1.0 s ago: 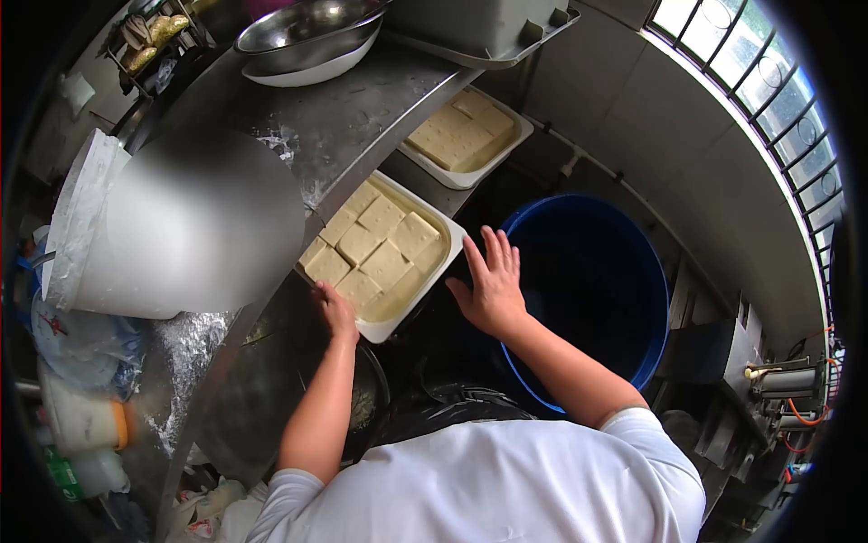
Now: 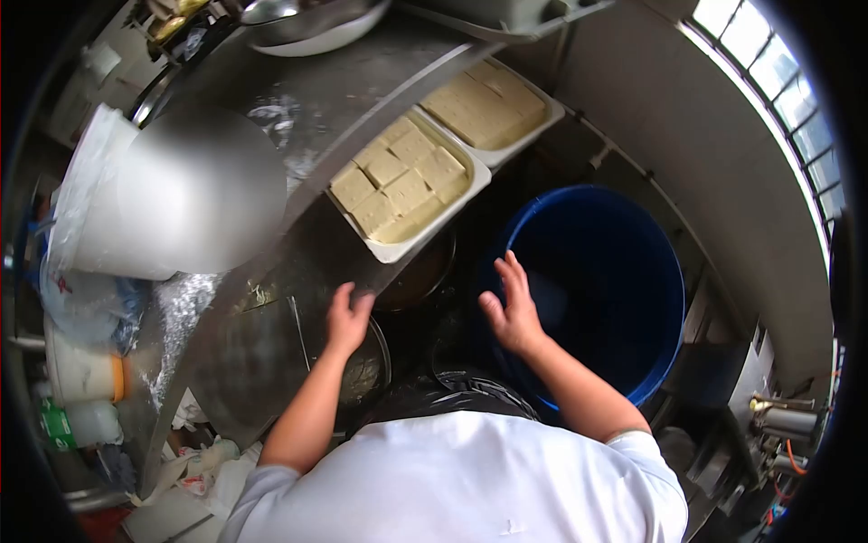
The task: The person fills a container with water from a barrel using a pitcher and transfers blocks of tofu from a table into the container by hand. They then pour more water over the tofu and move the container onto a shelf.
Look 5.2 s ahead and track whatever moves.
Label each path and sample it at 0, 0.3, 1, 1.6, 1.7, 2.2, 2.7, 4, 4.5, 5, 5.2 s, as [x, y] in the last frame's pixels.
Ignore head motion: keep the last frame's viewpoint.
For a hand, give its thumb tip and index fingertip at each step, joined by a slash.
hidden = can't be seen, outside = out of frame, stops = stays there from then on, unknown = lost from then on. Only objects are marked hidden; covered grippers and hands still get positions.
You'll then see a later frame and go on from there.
white plastic pitcher: [545, 299] [542, 290] [545, 294] [546, 296] [551, 293] [574, 316] [351, 501] [394, 399] [574, 316] [580, 313] [577, 323]
flat metal sheet: [258, 360] [258, 360] [258, 360] [258, 360] [258, 360] [301, 316] [271, 338] [245, 384] [235, 387] [237, 370] [237, 370]
left hand: [365, 295]/[349, 282] [322, 329]/[288, 335] [403, 219]/[393, 202] [351, 279]/[330, 263] [350, 327]/[317, 309] [344, 351]/[337, 324] [337, 383]/[331, 348] [273, 429]/[250, 409] [278, 396]/[256, 390] [400, 301]/[360, 269] [398, 302]/[363, 265]
right hand: [483, 295]/[500, 258] [556, 292]/[565, 282] [506, 295]/[510, 282] [531, 296]/[539, 291] [541, 296]/[551, 289] [584, 313]/[595, 293] [345, 465]/[309, 424] [389, 348]/[374, 304] [592, 281]/[608, 263] [573, 305]/[579, 303] [554, 313]/[564, 308]

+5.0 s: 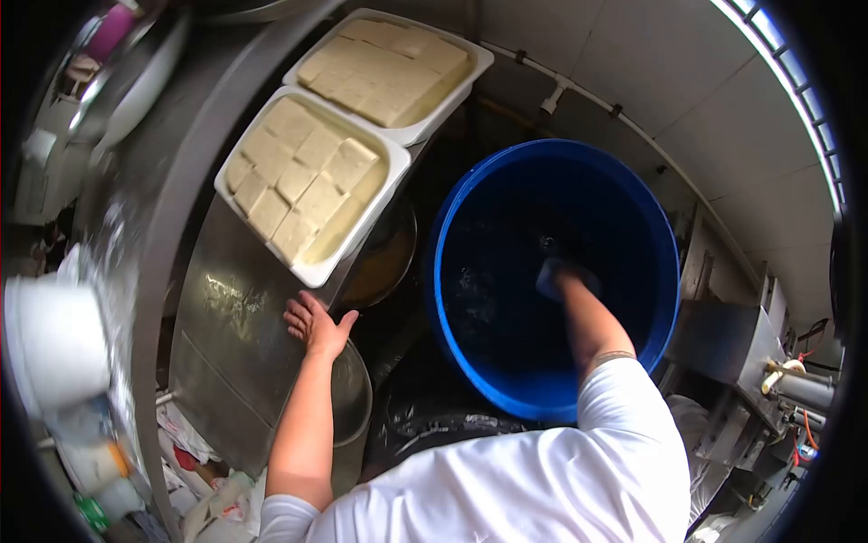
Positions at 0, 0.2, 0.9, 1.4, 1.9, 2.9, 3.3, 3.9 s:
white tub of tofu blocks: [308, 183] [308, 183] [308, 183] [308, 183] [308, 183] [308, 183] [308, 183] [330, 199]
white plastic pitcher: [560, 280] [560, 289] [489, 253] [524, 301] [300, 228] [258, 332] [237, 347] [210, 363]
left hand: [349, 316]/[301, 291] [350, 316]/[303, 287] [347, 313]/[301, 286] [306, 196]/[289, 177] [301, 202]/[287, 194] [259, 269]/[271, 268] [192, 364]/[218, 341] [226, 348]/[199, 333]
right hand: [551, 273]/[558, 268] [532, 283]/[543, 275] [494, 265]/[501, 254] [521, 278]/[548, 248] [278, 198]/[280, 141] [244, 312]/[239, 254] [234, 384]/[209, 346] [362, 192]/[401, 165]

